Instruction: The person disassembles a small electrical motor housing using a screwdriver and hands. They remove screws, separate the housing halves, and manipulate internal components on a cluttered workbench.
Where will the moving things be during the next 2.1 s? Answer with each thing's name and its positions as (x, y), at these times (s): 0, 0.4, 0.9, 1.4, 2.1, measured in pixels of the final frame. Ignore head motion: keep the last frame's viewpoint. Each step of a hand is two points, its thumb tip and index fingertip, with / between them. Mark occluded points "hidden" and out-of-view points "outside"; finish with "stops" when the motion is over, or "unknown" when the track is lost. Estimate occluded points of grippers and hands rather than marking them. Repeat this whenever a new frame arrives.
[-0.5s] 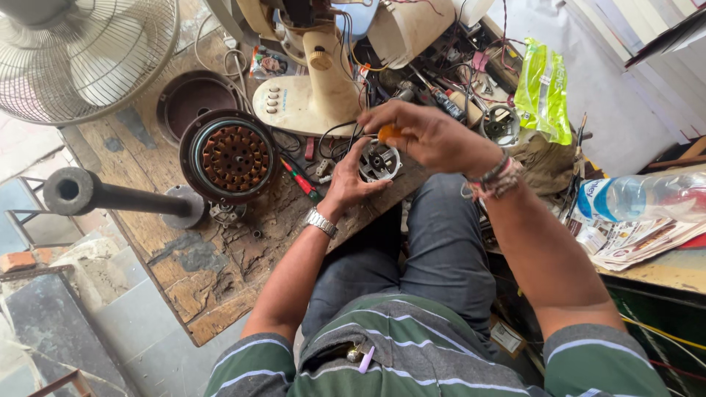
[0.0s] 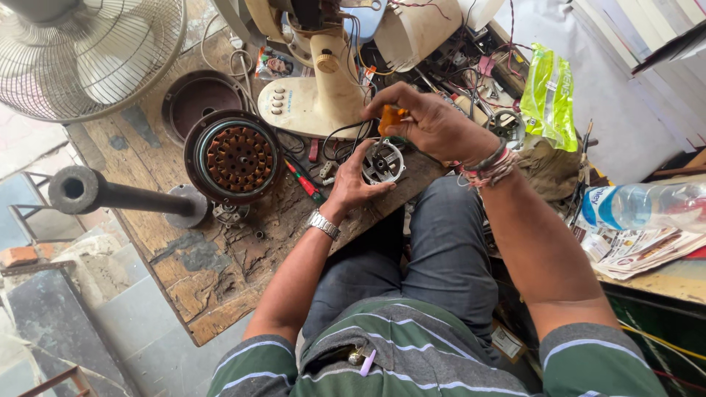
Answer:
orange-handled screwdriver: (389, 121) (396, 117) (389, 120) (388, 124) (422, 143)
right hand: (389, 128)/(373, 105) (385, 132)/(385, 101) (390, 122)/(375, 97) (394, 125)/(374, 115) (418, 146)/(423, 112)

